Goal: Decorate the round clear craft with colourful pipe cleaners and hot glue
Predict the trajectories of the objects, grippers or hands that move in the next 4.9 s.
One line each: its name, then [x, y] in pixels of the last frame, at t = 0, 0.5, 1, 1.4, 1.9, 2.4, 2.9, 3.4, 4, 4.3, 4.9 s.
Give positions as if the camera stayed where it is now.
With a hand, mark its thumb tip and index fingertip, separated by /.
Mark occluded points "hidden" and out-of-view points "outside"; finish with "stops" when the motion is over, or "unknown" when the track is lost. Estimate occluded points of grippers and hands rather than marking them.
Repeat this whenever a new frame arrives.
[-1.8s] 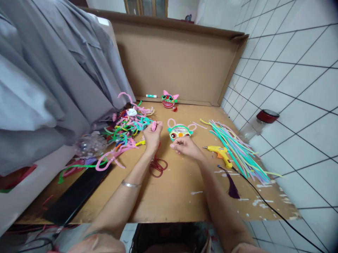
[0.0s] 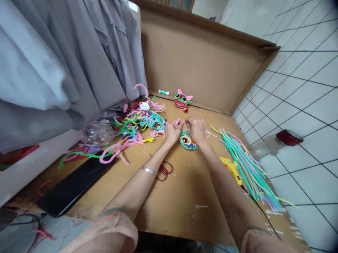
folded pink pipe cleaner strip: [177, 123] [177, 124] [175, 123] [173, 123] [183, 138] [196, 157] [203, 160] [203, 156] [202, 156] [202, 163] [202, 163]
right hand: [187, 123]/[184, 124] [186, 122]/[185, 126] [187, 123]/[185, 125] [202, 123]/[200, 120] [197, 157]/[194, 159] [208, 162]/[200, 166] [213, 159]/[209, 163] [220, 159]/[218, 161] [219, 158]/[217, 165] [214, 159]/[213, 167] [208, 160]/[204, 159]

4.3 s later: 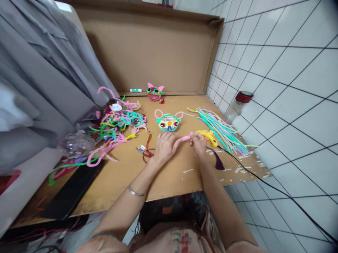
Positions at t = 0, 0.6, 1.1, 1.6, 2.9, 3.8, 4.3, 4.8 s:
folded pink pipe cleaner strip: [182, 139] [181, 139] [183, 149] [186, 146] [191, 144] [186, 147] [179, 148] [184, 152]
left hand: [180, 139]/[178, 135] [183, 138]/[181, 148] [190, 147]/[191, 149] [187, 148]/[190, 151] [190, 150]/[192, 155] [186, 142]/[187, 147] [186, 140]/[183, 144] [187, 142]/[184, 144]
right hand: [190, 132]/[192, 140] [185, 134]/[183, 135] [187, 132]/[188, 136] [192, 130]/[192, 134] [199, 127]/[199, 131] [192, 130]/[193, 133] [188, 133]/[186, 133] [186, 134]/[187, 137]

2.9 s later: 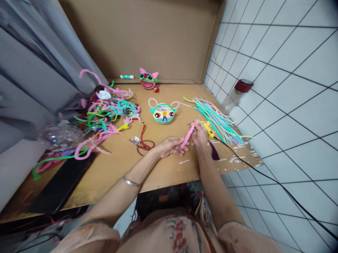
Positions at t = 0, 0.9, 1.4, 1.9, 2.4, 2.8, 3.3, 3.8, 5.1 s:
folded pink pipe cleaner strip: [187, 136] [183, 139] [175, 140] [180, 143] [171, 143] [171, 142] [170, 141] stops
yellow hot glue gun: [208, 129] [208, 129] [208, 129] [208, 129] [202, 125] [202, 124] [198, 118] [193, 120] [193, 120]
left hand: [186, 141]/[188, 146] [182, 133]/[183, 138] [182, 131]/[179, 136] [183, 133]/[180, 135] [179, 130]/[175, 133] [179, 128]/[175, 131] [175, 127]/[174, 128] stops
right hand: [195, 118]/[195, 123] [189, 121]/[189, 124] [184, 124]/[183, 124] [182, 125]/[184, 129] [197, 125]/[203, 123] [202, 126]/[208, 126] [194, 121]/[200, 122] [194, 125]/[197, 124] [195, 125]/[197, 123]

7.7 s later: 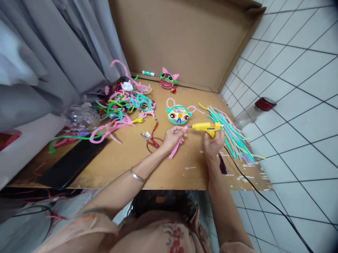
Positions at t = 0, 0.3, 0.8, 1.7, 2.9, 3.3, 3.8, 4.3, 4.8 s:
folded pink pipe cleaner strip: [178, 143] [178, 143] [173, 126] [180, 126] [187, 156] [188, 156] [183, 146] stops
yellow hot glue gun: [206, 128] [208, 127] [203, 134] [203, 133] [205, 135] [204, 134] [207, 131] stops
left hand: [187, 130]/[185, 131] [187, 129]/[185, 131] [168, 114]/[166, 116] [172, 119]/[172, 122] [196, 144]/[193, 147] [198, 143]/[193, 144] [190, 134]/[188, 133] stops
right hand: [207, 133]/[209, 133] [207, 132]/[211, 134] [193, 136]/[197, 134] [192, 136]/[196, 135] [196, 141]/[199, 139] [196, 138]/[199, 139] [204, 135]/[206, 136] stops

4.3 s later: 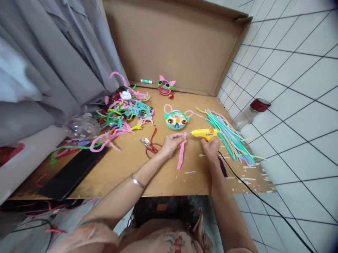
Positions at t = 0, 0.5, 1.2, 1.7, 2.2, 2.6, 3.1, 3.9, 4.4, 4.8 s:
folded pink pipe cleaner strip: [182, 150] [181, 151] [180, 151] [179, 150] [179, 150] [179, 150] [179, 148] [182, 149] [184, 149] [188, 141]
yellow hot glue gun: [205, 134] [205, 134] [205, 134] [206, 133] [204, 134] [206, 133] [206, 133] [205, 133] [215, 132] [212, 134]
left hand: [188, 137]/[187, 137] [189, 138]/[186, 138] [188, 137]/[186, 138] [188, 137]/[186, 137] [188, 138]/[186, 138] [188, 138]/[186, 138] [187, 134]/[184, 135] [189, 137]/[186, 136] [188, 136]/[187, 136] [182, 129]/[180, 129]
right hand: [203, 138]/[205, 140] [203, 138]/[205, 140] [203, 138]/[205, 141] [204, 138]/[206, 141] [203, 138]/[205, 141] [203, 138]/[205, 139] [203, 138]/[205, 140] [200, 137]/[201, 139] [208, 135]/[217, 136] [210, 135]/[217, 136]

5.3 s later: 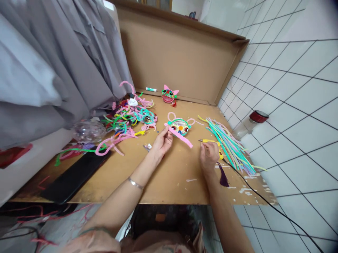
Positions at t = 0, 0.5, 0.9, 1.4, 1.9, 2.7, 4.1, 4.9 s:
folded pink pipe cleaner strip: [179, 136] [186, 142] [189, 134] [191, 132] [180, 133] [171, 130] [186, 133] [185, 135]
left hand: [169, 127]/[169, 126] [175, 134]/[174, 134] [182, 133]/[179, 140] [167, 126]/[166, 130] [178, 132]/[178, 136] [169, 124]/[168, 129] [174, 130]/[178, 130] [181, 138]/[181, 134]
right hand: [203, 145]/[201, 145] [180, 142]/[179, 138] [183, 131]/[184, 134] [187, 126]/[188, 131] [180, 129]/[181, 136] [191, 136]/[187, 143] [191, 133]/[192, 135] [189, 133]/[191, 138]

